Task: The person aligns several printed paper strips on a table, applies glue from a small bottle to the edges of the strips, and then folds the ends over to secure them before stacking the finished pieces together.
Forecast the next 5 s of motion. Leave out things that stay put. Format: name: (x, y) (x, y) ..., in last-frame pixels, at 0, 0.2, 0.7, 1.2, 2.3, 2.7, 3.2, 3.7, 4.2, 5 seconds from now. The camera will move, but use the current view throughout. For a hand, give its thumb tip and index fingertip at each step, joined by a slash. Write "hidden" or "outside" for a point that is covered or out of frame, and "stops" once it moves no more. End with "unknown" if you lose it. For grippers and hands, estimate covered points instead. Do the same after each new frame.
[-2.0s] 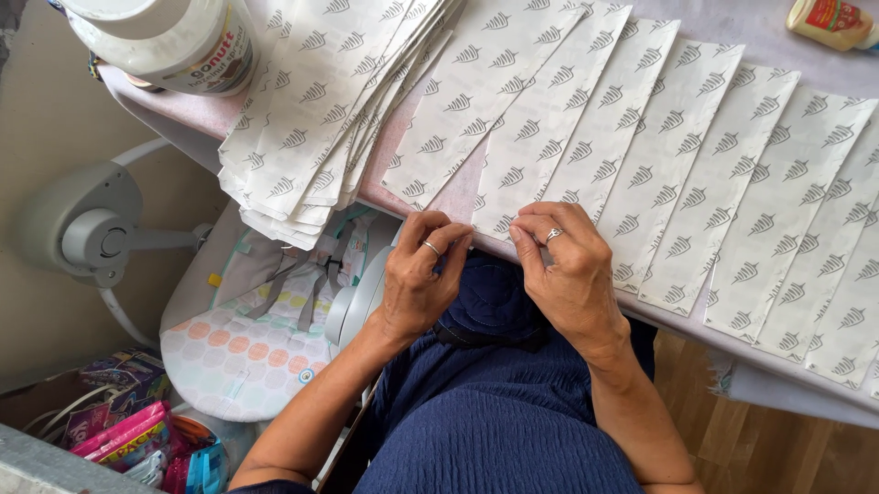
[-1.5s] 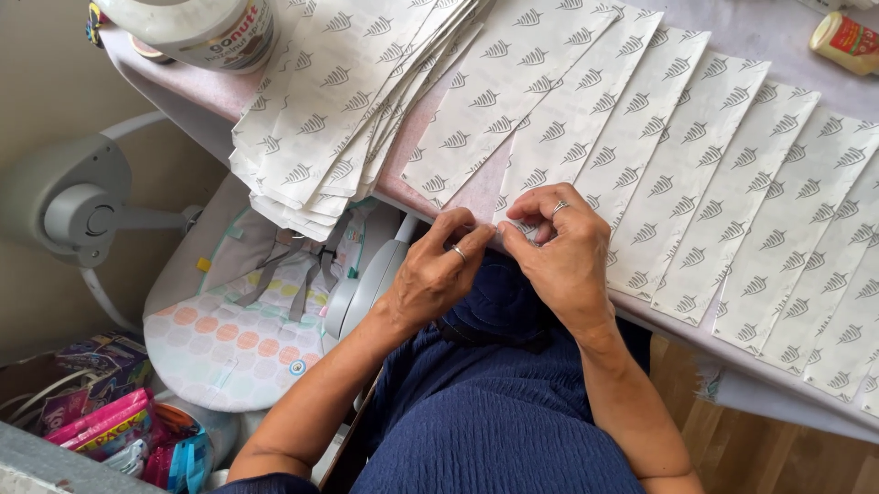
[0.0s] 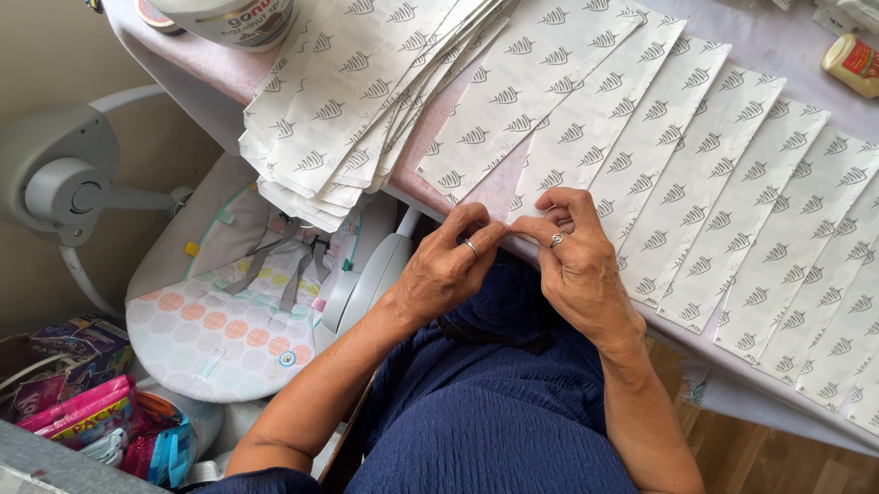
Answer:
bunch of leaf-printed paper strips: (676, 189) (676, 189) (676, 189) (676, 189) (732, 218) (693, 214) (674, 198) (704, 147) (641, 186) (666, 226)
left hand: (494, 231)/(508, 230) (495, 231)/(507, 229) (497, 232)/(508, 229) (499, 229)/(508, 225) (638, 217)/(616, 138) (718, 188)/(660, 104) (750, 252)/(677, 188) (706, 245)/(646, 183) (681, 223)/(656, 159) (716, 255)/(695, 182)
right hand: (549, 226)/(516, 225) (550, 226)/(519, 231) (552, 233)/(532, 245) (521, 255)/(515, 213) outside (794, 276)/(841, 274) (713, 240)/(760, 236) (809, 264)/(866, 224) (821, 277)/(834, 235) (772, 307)/outside

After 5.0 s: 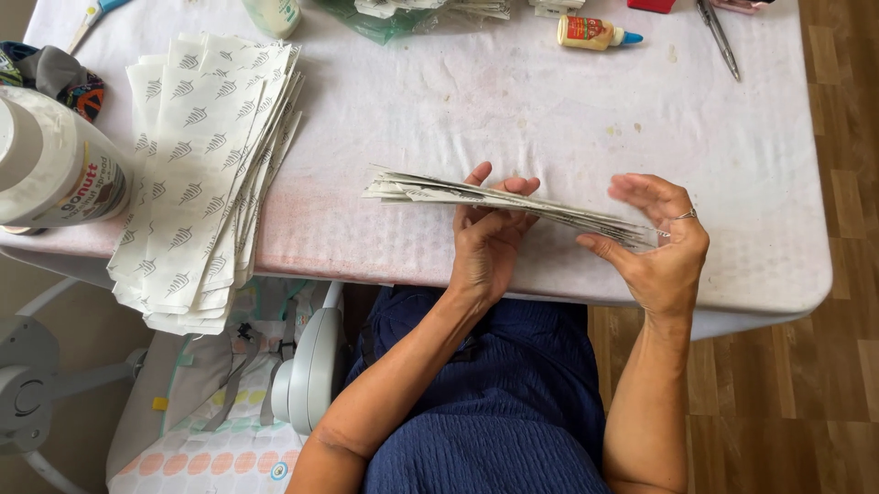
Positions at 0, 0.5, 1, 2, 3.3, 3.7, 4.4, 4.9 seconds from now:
bunch of leaf-printed paper strips: (508, 206) (520, 201) (526, 233) (532, 228) (522, 237) (521, 234) (522, 237) (529, 234)
left hand: (519, 215)/(487, 167) (446, 212)/(358, 133) (451, 228)/(410, 151) (452, 246)/(414, 175) (455, 245)/(423, 180) (451, 244)/(422, 181) (454, 243)/(421, 183) (457, 239)/(425, 181)
right hand: (575, 236)/(634, 176) (583, 246)/(610, 220) (589, 260)/(617, 215) (692, 224)/(701, 226) (648, 260)/(652, 256) (644, 253)/(648, 246) (648, 246)/(649, 245) (696, 273)/(683, 203)

